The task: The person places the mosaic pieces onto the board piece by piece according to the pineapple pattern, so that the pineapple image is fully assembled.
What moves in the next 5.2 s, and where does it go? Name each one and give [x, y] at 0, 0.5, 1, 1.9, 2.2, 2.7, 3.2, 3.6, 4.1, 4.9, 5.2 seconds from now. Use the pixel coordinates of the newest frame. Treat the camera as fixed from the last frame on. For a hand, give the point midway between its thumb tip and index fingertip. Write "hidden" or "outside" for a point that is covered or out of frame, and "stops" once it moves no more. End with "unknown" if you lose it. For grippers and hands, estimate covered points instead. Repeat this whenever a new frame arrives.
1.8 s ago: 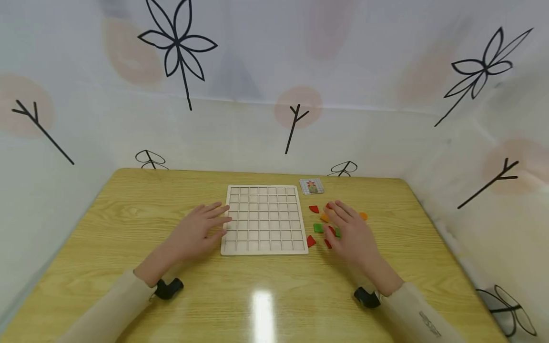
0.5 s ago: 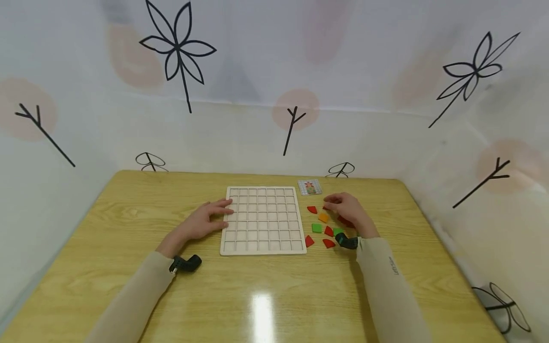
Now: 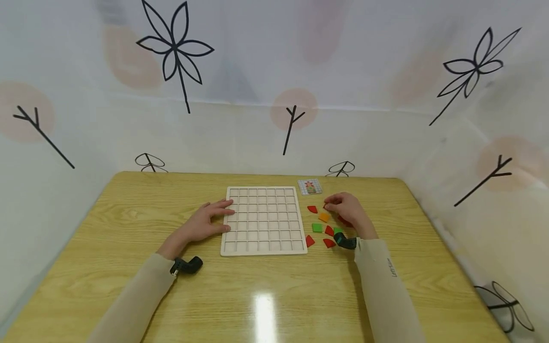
red triangle piece: [326, 208] [325, 204] [298, 195] [263, 199] stops
right hand: [333, 204] [334, 202] [307, 195] [270, 198] [270, 199] [270, 199] [271, 199] [272, 199] [299, 191] [329, 213] [329, 215]

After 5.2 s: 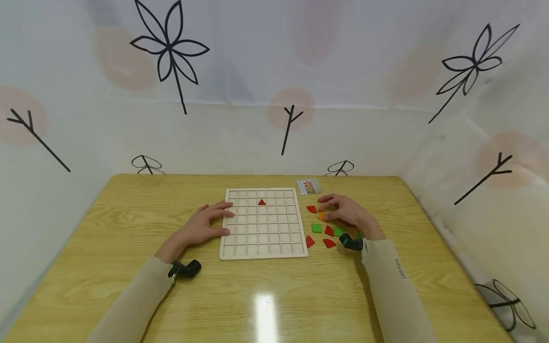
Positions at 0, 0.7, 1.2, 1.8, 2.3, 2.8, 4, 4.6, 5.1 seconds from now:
orange square piece: [323, 216] [322, 215] [321, 214] [290, 199] [263, 205] [262, 209] stops
right hand: [329, 215] [330, 214] [332, 213] [301, 200] [274, 205] [272, 207] [328, 201] [369, 212] [362, 214]

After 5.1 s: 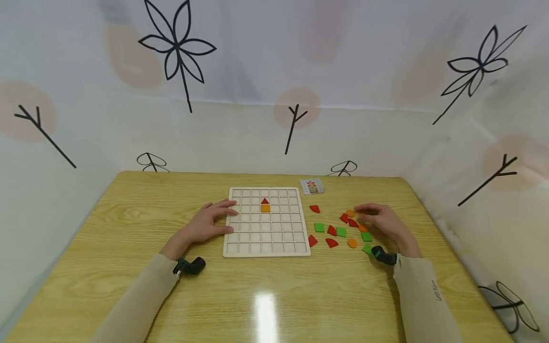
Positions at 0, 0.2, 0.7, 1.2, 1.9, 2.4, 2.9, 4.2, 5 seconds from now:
red quarter-circle piece: [353, 223] [353, 223] [354, 222] [358, 214] [323, 200] [289, 201] [275, 207] stops
right hand: [364, 214] [363, 219] [362, 223] [367, 217] [333, 201] [296, 200] [285, 207] [318, 198] [323, 207]

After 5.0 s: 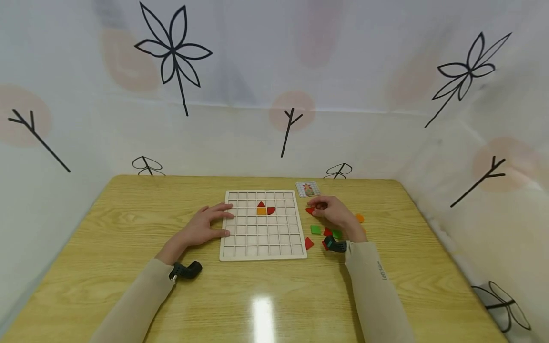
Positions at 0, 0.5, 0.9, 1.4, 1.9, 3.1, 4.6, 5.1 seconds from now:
red quarter-circle piece: [311, 211] [312, 209] [307, 207] [278, 204] [254, 206] [252, 211] stops
right hand: [319, 210] [319, 209] [313, 207] [285, 203] [262, 205] [263, 202] [366, 216] [366, 216]

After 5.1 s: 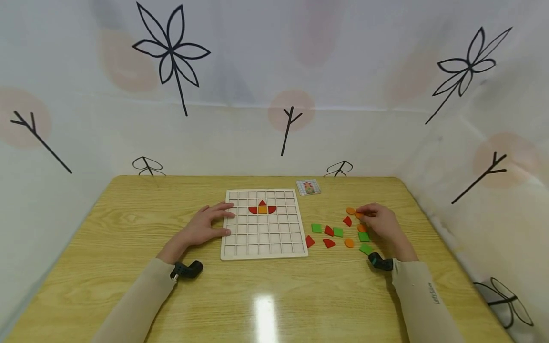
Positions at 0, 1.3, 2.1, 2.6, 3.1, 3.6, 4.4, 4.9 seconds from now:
orange circle piece: [359, 214] [286, 209] [263, 220] stops
right hand: [367, 214] [294, 208] [271, 220] [271, 219] [305, 203] [348, 208] [354, 219] [353, 220]

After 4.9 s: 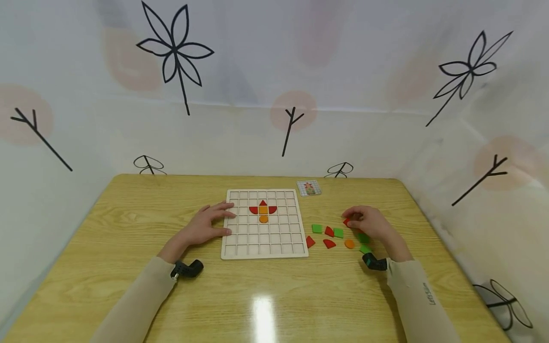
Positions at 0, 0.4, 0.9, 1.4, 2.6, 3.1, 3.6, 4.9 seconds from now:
red quarter-circle piece: [347, 222] [346, 223] [336, 219] [304, 214] [275, 219] stops
right hand: [354, 221] [352, 219] [344, 216] [311, 211] [282, 219] [281, 220] [287, 214] [319, 246]

